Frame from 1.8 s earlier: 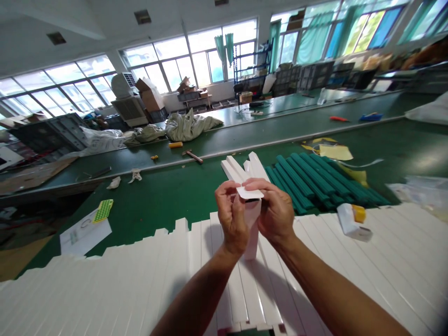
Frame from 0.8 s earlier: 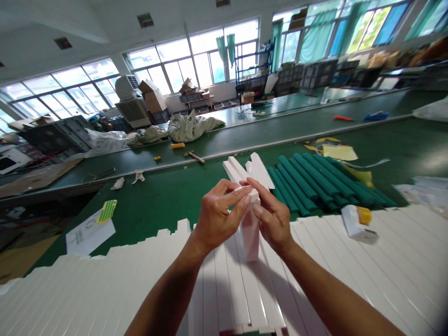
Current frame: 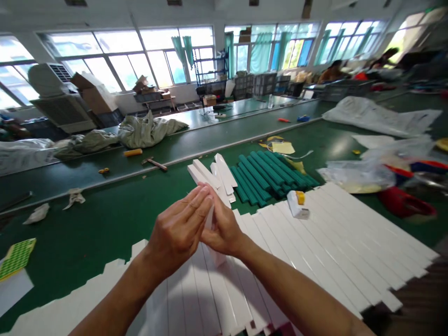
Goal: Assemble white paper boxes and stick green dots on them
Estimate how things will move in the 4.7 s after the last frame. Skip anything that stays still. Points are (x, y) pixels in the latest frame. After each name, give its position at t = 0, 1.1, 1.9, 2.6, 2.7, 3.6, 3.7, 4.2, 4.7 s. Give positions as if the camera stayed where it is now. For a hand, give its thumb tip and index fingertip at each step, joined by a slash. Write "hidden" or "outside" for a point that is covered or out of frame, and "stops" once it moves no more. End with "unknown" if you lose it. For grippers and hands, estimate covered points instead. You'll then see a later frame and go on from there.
long white paper box: (214, 229) (211, 235) (213, 231) (220, 231) (221, 231) (219, 219) (196, 255) (164, 279) (159, 275)
left hand: (205, 217)/(220, 199) (207, 221)/(218, 204) (201, 215)/(207, 196) (208, 214)/(192, 189) (208, 214)/(190, 190) (211, 207)/(192, 193) (189, 203)/(175, 189) (164, 234)/(154, 222) (206, 189)/(214, 183)
right hand: (199, 226)/(209, 181) (311, 200)/(308, 203) unknown

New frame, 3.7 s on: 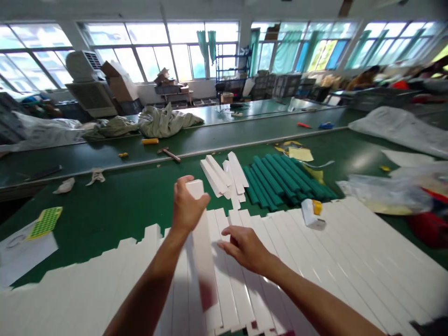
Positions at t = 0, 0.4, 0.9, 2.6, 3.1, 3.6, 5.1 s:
long white paper box: (202, 247) (168, 263) (164, 258) stops
long white paper box: hidden hidden (213, 173) (245, 214) (233, 218) (228, 215) (219, 233)
bundle of green rods: hidden hidden (277, 198) hidden (238, 203) (232, 204) hidden
left hand: (204, 195)/(193, 180) (174, 222)/(166, 209) (217, 185)/(225, 181) (254, 224)/(243, 214) (249, 225)/(215, 201) (232, 226)/(225, 197) (215, 206)/(223, 195)
right hand: (223, 241)/(224, 233) (276, 202)/(278, 202) (275, 199)/(280, 203) unknown

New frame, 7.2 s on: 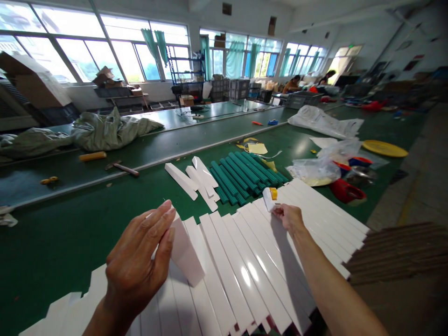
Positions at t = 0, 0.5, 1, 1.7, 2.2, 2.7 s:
long white paper box: (185, 250) (179, 253) (170, 267) (181, 255) (176, 257) (161, 265)
left hand: (173, 231)/(179, 215) (173, 232)/(179, 212) (173, 224)/(173, 203) (192, 225)/(168, 207) (183, 244)/(186, 214) (155, 209)/(131, 199)
right hand: (280, 200)/(277, 202) (274, 209)/(280, 212) (246, 214)/(252, 216) (183, 218)/(205, 226) (184, 229)/(205, 238) (196, 245)/(204, 245)

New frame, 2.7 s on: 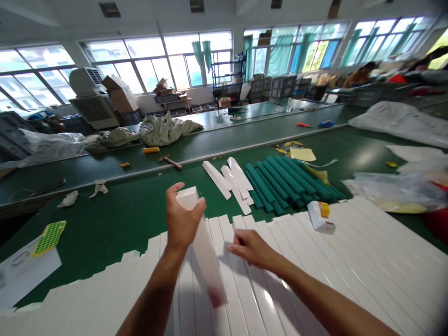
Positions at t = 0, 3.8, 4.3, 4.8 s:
long white paper box: (204, 250) (180, 285) stops
long white paper box: hidden (258, 247) (248, 245) (246, 243)
bundle of green rods: hidden (271, 226) (250, 216) hidden
left hand: (204, 200)/(186, 188) (253, 244)/(260, 233) (240, 206)/(240, 214) (227, 202)/(239, 193)
right hand: (233, 242)/(240, 244) (286, 201)/(259, 201) (251, 207)/(238, 200) (257, 199)/(246, 197)

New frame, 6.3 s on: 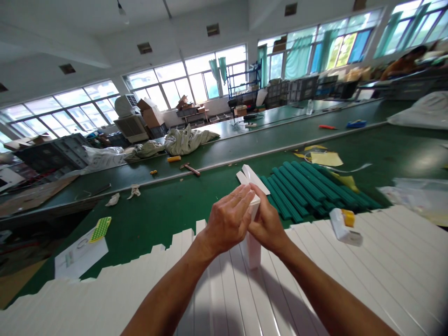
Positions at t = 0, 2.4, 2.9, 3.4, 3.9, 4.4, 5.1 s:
long white paper box: (253, 235) (250, 226) (250, 234) (245, 233) (247, 233) (237, 220) (215, 255)
left hand: (250, 209)/(258, 195) (248, 208)/(254, 194) (253, 210)/(262, 198) (251, 210)/(241, 182) (253, 213)/(258, 198) (240, 197)/(224, 187) (222, 216)/(217, 203)
right hand: (242, 215)/(249, 184) (346, 230)/(355, 240) (305, 219)/(310, 221) (253, 200)/(259, 203) (254, 203)/(264, 212) (240, 241)/(244, 228) (282, 212)/(284, 210)

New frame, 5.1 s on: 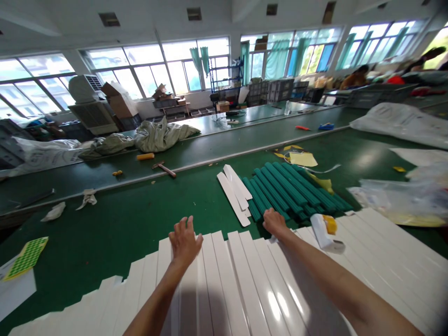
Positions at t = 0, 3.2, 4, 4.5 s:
long white paper box: (188, 285) outside stops
long white paper box: hidden (271, 277) (249, 274) (231, 296)
bundle of green rods: (265, 203) hidden (250, 251) (229, 235)
left hand: (197, 232)/(192, 216) (281, 290)/(252, 227) (262, 285)/(236, 222) (214, 234)/(209, 206)

